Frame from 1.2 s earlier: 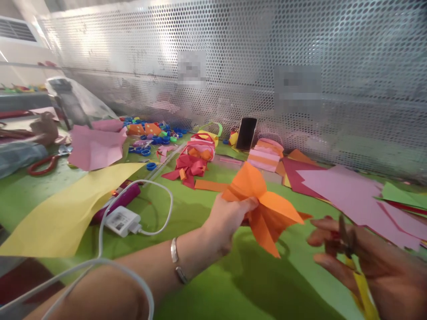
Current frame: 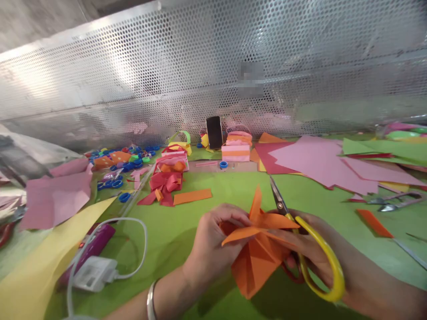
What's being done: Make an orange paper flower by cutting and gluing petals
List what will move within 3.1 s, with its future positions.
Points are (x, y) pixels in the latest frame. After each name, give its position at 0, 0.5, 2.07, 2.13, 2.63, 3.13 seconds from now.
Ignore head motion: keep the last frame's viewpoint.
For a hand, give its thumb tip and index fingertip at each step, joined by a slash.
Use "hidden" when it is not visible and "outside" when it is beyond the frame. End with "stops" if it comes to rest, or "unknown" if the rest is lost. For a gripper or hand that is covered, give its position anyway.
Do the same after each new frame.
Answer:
orange paper flower: (258, 242) (257, 240) (269, 238) (269, 238) (259, 229) (263, 211)
scissors with yellow and red handles: (300, 233) (300, 236) (305, 224) (305, 224) (305, 227) (307, 214)
left hand: (254, 234)/(251, 231) (241, 231)/(245, 231) (257, 262)/(260, 220) (261, 262)/(260, 221) (251, 228)/(243, 214) (236, 234)/(235, 213)
right hand: (265, 225)/(266, 230) (271, 237)/(264, 233) (276, 228)/(272, 209) (276, 227)/(272, 209) (272, 232)/(267, 211) (278, 221)/(276, 210)

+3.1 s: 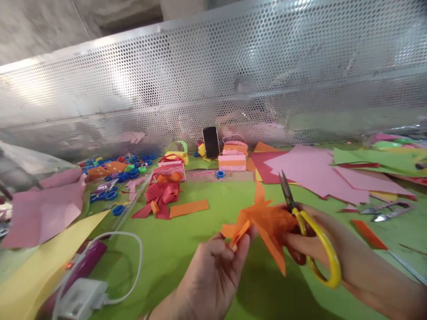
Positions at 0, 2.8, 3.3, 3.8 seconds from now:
orange paper flower: (262, 225) (219, 218) stops
scissors with yellow and red handles: (305, 228) hidden hidden (282, 267)
left hand: (235, 250)/(234, 227) (238, 228)/(234, 226) (240, 227)/(235, 231) (238, 230)/(238, 223)

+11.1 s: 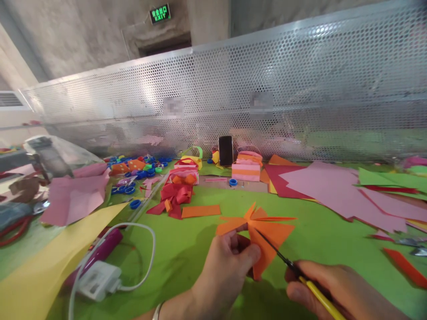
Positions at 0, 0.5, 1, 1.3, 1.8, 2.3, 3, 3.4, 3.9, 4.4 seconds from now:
orange paper flower: (257, 230) (259, 231) (261, 234) (261, 233) (257, 230) (242, 221) (264, 241) (266, 243) outside (277, 232)
scissors with yellow and red handles: hidden hidden (302, 279) (301, 278) (303, 278) (316, 259) (336, 231) (336, 231) (336, 231) hidden
left hand: (266, 248)/(261, 230) (267, 251)/(264, 245) (269, 258)/(266, 252) (267, 255)/(263, 252) (262, 250)/(261, 245) (253, 233)/(247, 232) (284, 254)/(278, 245) (277, 259)/(262, 247) outside (247, 229)/(260, 234)

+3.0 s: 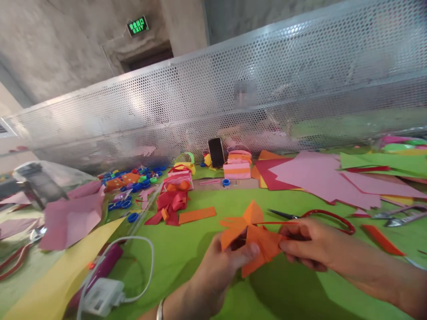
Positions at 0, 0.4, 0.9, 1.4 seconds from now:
orange paper flower: (254, 236) (255, 238) (286, 305) (265, 226)
left hand: (267, 246)/(266, 238) (263, 251)/(253, 242) outside (239, 227)/(250, 230)
right hand: (272, 246)/(282, 251) (290, 246)/(264, 227) (291, 274)/(274, 256) (281, 220)/(285, 219)

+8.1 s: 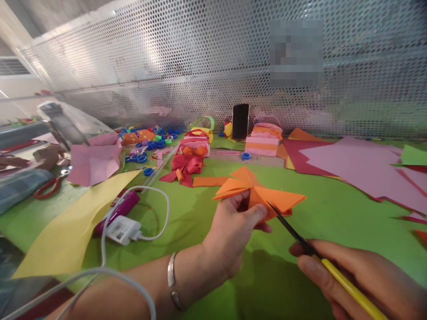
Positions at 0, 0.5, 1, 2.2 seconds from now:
left hand: (272, 209)/(275, 198) (275, 207)/(276, 196) (273, 209)/(276, 199) (286, 219)/(287, 209)

